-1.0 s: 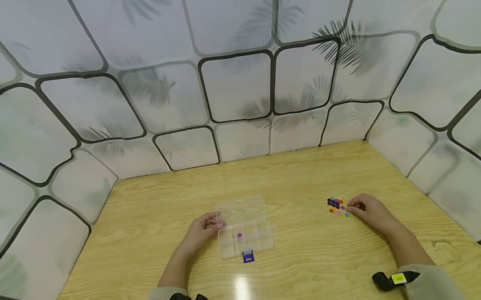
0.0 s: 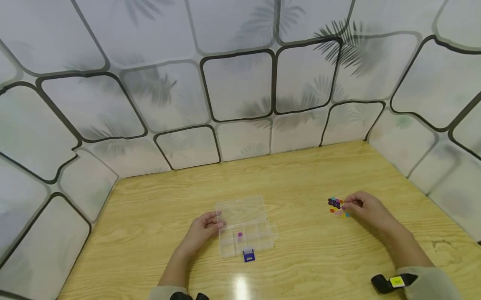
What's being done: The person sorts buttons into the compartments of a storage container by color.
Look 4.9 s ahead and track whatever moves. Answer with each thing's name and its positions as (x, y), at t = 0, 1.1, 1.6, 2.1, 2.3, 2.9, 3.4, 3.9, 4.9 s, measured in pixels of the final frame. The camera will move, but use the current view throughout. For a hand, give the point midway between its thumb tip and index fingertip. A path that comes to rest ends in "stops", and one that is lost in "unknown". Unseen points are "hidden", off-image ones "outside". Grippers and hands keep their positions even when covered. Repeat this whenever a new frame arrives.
yellow button: (343, 205) (293, 213) (270, 221) (244, 237) (244, 239) (242, 245) stops
right hand: (344, 204) (293, 213) (271, 222) (245, 237) (241, 240) (244, 238) (260, 229) (278, 221) (322, 208)

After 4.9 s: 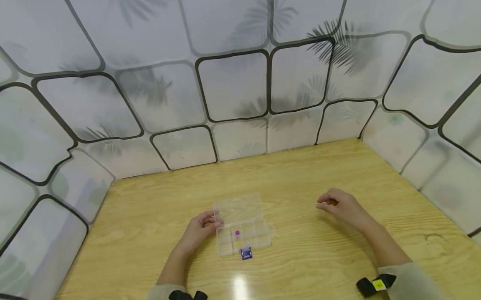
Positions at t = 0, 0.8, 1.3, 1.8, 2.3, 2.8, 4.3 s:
right hand: (318, 205) (344, 205) (342, 210) stops

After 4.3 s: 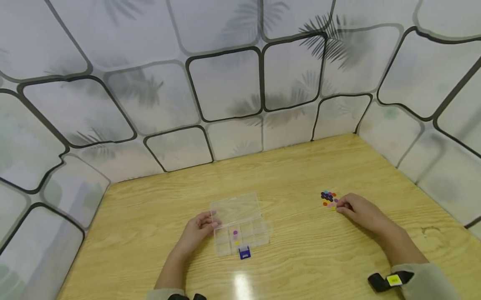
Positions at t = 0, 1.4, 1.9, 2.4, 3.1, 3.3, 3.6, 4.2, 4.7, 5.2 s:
light blue button: hidden hidden hidden hidden (259, 210) (251, 216) (247, 223) (245, 228) stops
right hand: (337, 207) (320, 208) (311, 204) (294, 203) (259, 211) (251, 217) (246, 223) (253, 219) (267, 214) (287, 209)

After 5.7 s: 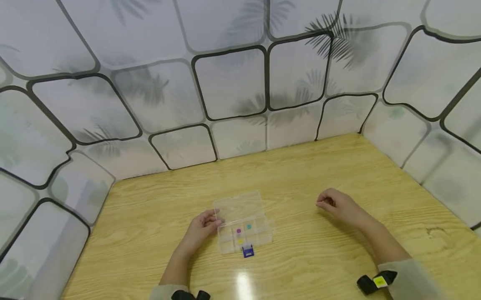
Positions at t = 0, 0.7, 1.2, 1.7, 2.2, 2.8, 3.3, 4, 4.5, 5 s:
yellow button: (336, 208) (336, 208) (335, 207) (334, 207) (334, 207) hidden hidden (298, 208) (281, 210) (252, 221)
right hand: (317, 204) (337, 205) (335, 206) (334, 207) (334, 208) (334, 206) (323, 208) (299, 208) (281, 211) (252, 221)

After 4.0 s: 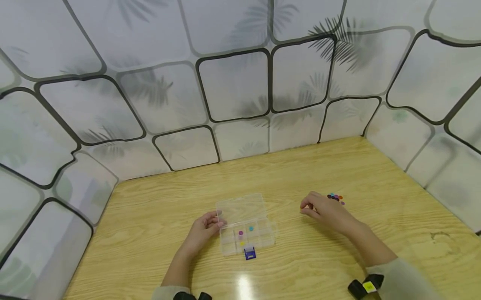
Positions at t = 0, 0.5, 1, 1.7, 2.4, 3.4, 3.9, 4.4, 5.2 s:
yellow button: (301, 210) (284, 212) (254, 223) (240, 237) (242, 245) stops
right hand: (301, 210) (284, 213) (254, 223) (240, 236) (253, 226) (300, 208) (329, 199) (344, 198) (341, 201)

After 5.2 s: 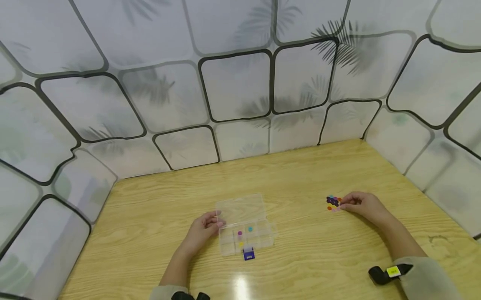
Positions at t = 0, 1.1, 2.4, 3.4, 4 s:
purple button: (340, 205) (338, 204) (291, 201) (237, 225) (238, 229)
right hand: (341, 204) (339, 205) (292, 202) (236, 225) (237, 227)

